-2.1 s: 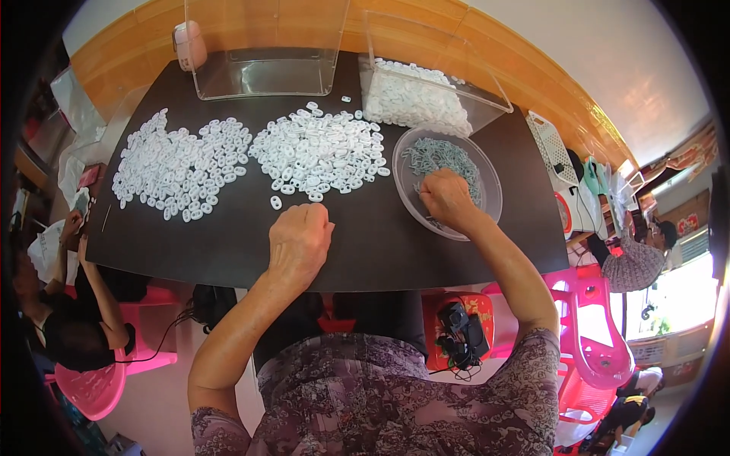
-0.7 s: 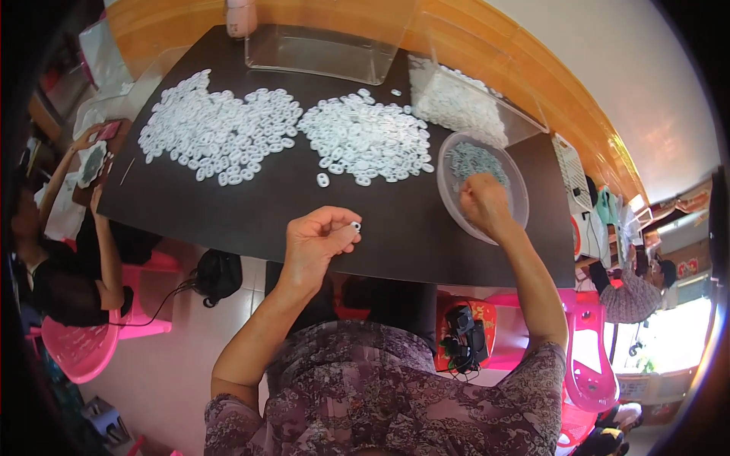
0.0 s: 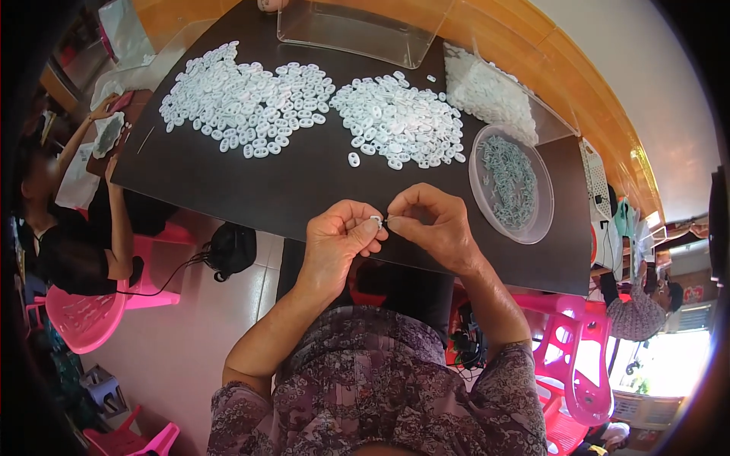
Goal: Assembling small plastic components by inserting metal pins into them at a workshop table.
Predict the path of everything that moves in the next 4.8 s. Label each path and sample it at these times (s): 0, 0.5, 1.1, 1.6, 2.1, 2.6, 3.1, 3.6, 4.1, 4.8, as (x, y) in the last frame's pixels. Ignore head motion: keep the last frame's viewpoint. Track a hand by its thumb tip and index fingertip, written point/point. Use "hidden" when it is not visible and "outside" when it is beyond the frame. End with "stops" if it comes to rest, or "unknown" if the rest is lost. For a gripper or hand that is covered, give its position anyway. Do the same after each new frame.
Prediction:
white oval plastic piece: (375, 220) (373, 223) (371, 223) (366, 218) (359, 207) (352, 207) stops
small grey metal pin: (386, 221) (381, 224) (378, 224) (371, 218) (368, 208) (360, 207) (366, 211) stops
left hand: (374, 220)/(379, 218) (375, 221)/(377, 223) (373, 222)/(376, 220) (368, 219)/(371, 218) (359, 206)/(362, 205) (350, 204)/(353, 203) (356, 206)/(358, 206) (348, 212)/(352, 210) (358, 211)/(360, 210) (351, 208)/(354, 206)
right hand: (393, 225)/(394, 214) (389, 227)/(390, 215) (383, 229)/(386, 218) (374, 221)/(376, 211) (385, 202)/(392, 194) (607, 306)/(599, 306) (395, 369)/(379, 353) (522, 451)/(509, 442) (522, 455)/(494, 443) (505, 245)/(506, 136)

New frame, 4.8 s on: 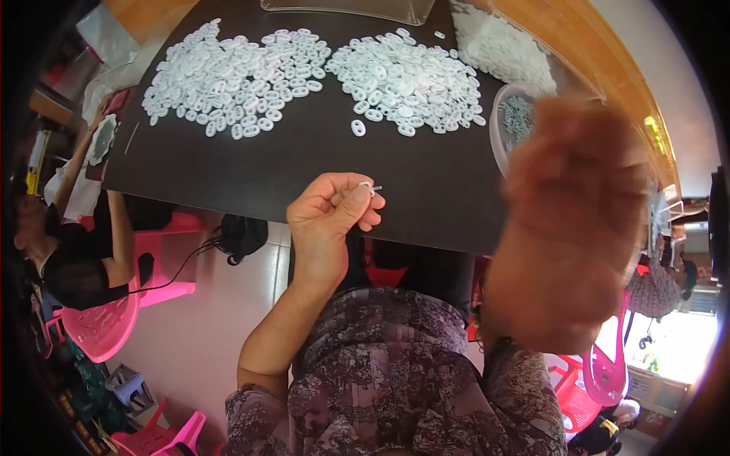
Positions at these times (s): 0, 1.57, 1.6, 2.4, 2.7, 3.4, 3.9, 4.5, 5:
white oval plastic piece: (366, 186) (354, 186) (352, 187) (354, 176) (362, 181) (362, 186) (366, 189) (369, 193) (371, 193)
small grey metal pin: (376, 188) (365, 187) (363, 187) (365, 176) (374, 182) (373, 185) hidden hidden hidden
white oval plastic piece: (358, 128) (362, 126) (362, 124) (381, 172) (388, 177) (386, 179) (376, 184) stops
left hand: (362, 183)/(366, 180) (350, 185)/(356, 184) (349, 184)/(355, 183) (351, 174)/(357, 174) (360, 180)/(363, 179) (366, 190)/(368, 175) (370, 195)/(368, 179) stops
right hand: (623, 302)/(571, 96) (372, 130)/(381, 124) (368, 131)/(380, 128) (388, 181)/(389, 164) (394, 183)/(395, 161) (394, 180)/(393, 162) (386, 186)/(382, 170) stops

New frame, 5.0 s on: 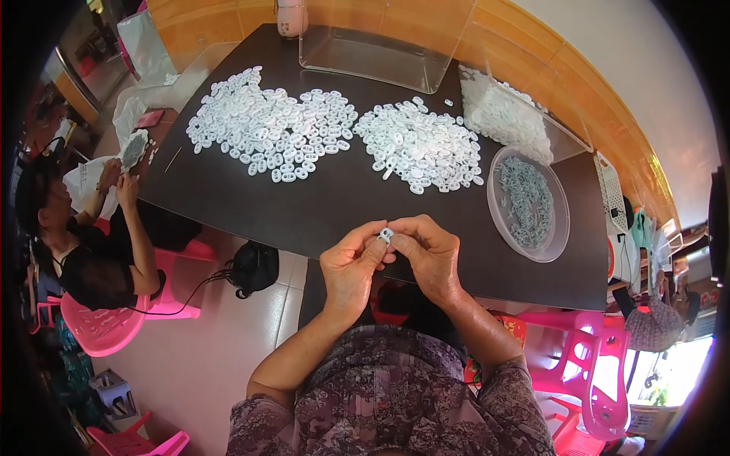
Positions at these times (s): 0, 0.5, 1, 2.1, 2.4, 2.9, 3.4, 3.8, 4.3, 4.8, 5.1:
white oval plastic piece: (382, 239) (379, 237) (379, 243) (377, 250) (376, 254) (378, 254) (377, 253) (379, 259) (381, 265) (451, 220) hidden
white oval plastic piece: (387, 235) (382, 236) (381, 240) (378, 244) (377, 249) (378, 248) (377, 251) (379, 258) (381, 264) (451, 220) hidden
left hand: (383, 241)/(384, 222) (373, 235)/(379, 224) (372, 245)/(376, 228) (372, 248)/(374, 234) (371, 252)/(372, 238) (370, 253)/(373, 238) (373, 259)/(372, 238) (375, 266)/(374, 245) (375, 269)/(375, 252) (370, 211)/(376, 196) (368, 174)/(389, 155)
right hand: (395, 238)/(391, 226) (387, 247)/(385, 227) (386, 251)/(387, 231) (381, 260)/(381, 237) (377, 261)/(383, 240) (378, 262)/(384, 239) (376, 262)/(382, 243) (374, 268)/(383, 248) (375, 268)/(385, 253) (458, 222)/(460, 216) (544, 133)/(542, 124)

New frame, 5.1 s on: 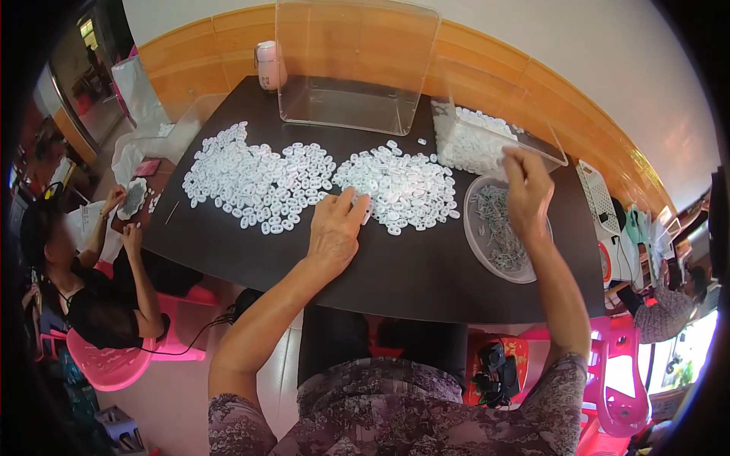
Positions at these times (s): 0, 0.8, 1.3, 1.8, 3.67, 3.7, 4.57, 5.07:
white oval plastic piece: hidden (388, 222) (387, 223) hidden (385, 284) (385, 284) (375, 289) (371, 289)
left hand: (350, 220)/(367, 201) (370, 242)/(385, 231) (374, 237)/(387, 230) (380, 253)/(382, 248) (384, 281)/(387, 277) (383, 282)/(386, 279) (377, 289)/(378, 289) (373, 289)/(373, 289)
right hand: (512, 160)/(509, 151) (512, 122)/(506, 117) (501, 147)/(500, 140) (497, 219)/(495, 212) (413, 282)/(412, 276) (406, 286)/(405, 280) (389, 291)/(390, 282) (387, 292)/(387, 284)

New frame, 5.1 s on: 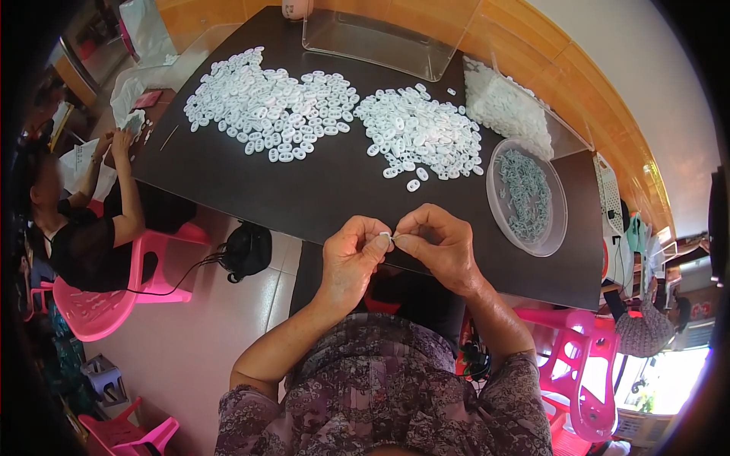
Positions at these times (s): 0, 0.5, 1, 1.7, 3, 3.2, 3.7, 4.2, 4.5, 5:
white oval plastic piece: (384, 235) (384, 236) (381, 237) (376, 233) (372, 227) (371, 227) (371, 225) (378, 226) (375, 229) (377, 234)
small grey metal pin: (392, 237) (391, 237) (387, 236) (381, 233) (380, 227) (379, 226) (378, 223) (386, 223) (383, 226) (384, 229)
white oval plastic piece: (413, 185) (413, 185) (413, 185) (413, 185) (412, 186) (413, 190) (400, 212) (395, 219) (393, 222) (389, 221)
left hand: (388, 235)/(387, 236) (386, 237)/(385, 236) (383, 240)/(382, 239) (379, 238)/(379, 234) (371, 229)/(373, 223) (369, 229)/(372, 222) (372, 228)/(376, 215) (380, 227)/(384, 218) (378, 231)/(381, 221) (379, 237)/(383, 226)
right hand: (402, 241)/(403, 232) (398, 242)/(400, 232) (392, 240)/(396, 234) (388, 238)/(390, 228) (429, 191)/(421, 186) (423, 192)/(423, 192) (410, 207)/(404, 206) (400, 218)/(393, 213) stops

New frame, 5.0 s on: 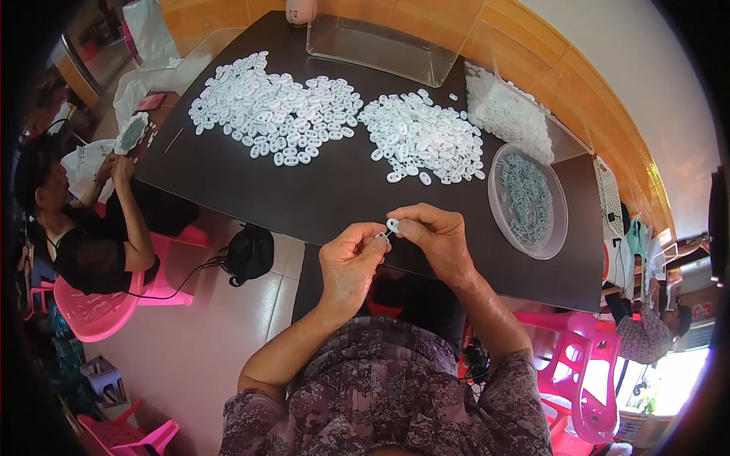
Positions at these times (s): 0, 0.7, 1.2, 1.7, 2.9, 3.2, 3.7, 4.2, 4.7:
white oval plastic piece: (381, 237) (382, 235) (382, 233) (384, 235) (384, 246) (382, 252) (380, 254) (379, 253) (375, 251)
white oval plastic piece: (392, 225) (387, 228) (386, 230) (388, 231) (385, 241) (384, 245) (382, 245) (378, 244) (374, 244)
left hand: (383, 240)/(387, 230) (386, 238)/(385, 218) (381, 233)/(383, 216) (379, 232)/(383, 219) (376, 243)/(377, 225) (378, 248)/(376, 228) (378, 251)/(377, 231) (376, 249)/(375, 228) (368, 250)/(369, 230)
right hand: (401, 225)/(393, 217) (397, 228)/(393, 222) (392, 244)/(391, 228) (391, 245)/(393, 222) (385, 253)/(389, 230) (395, 244)/(388, 233) (392, 241)/(390, 239) (391, 241)/(384, 235) (372, 262)/(379, 233)

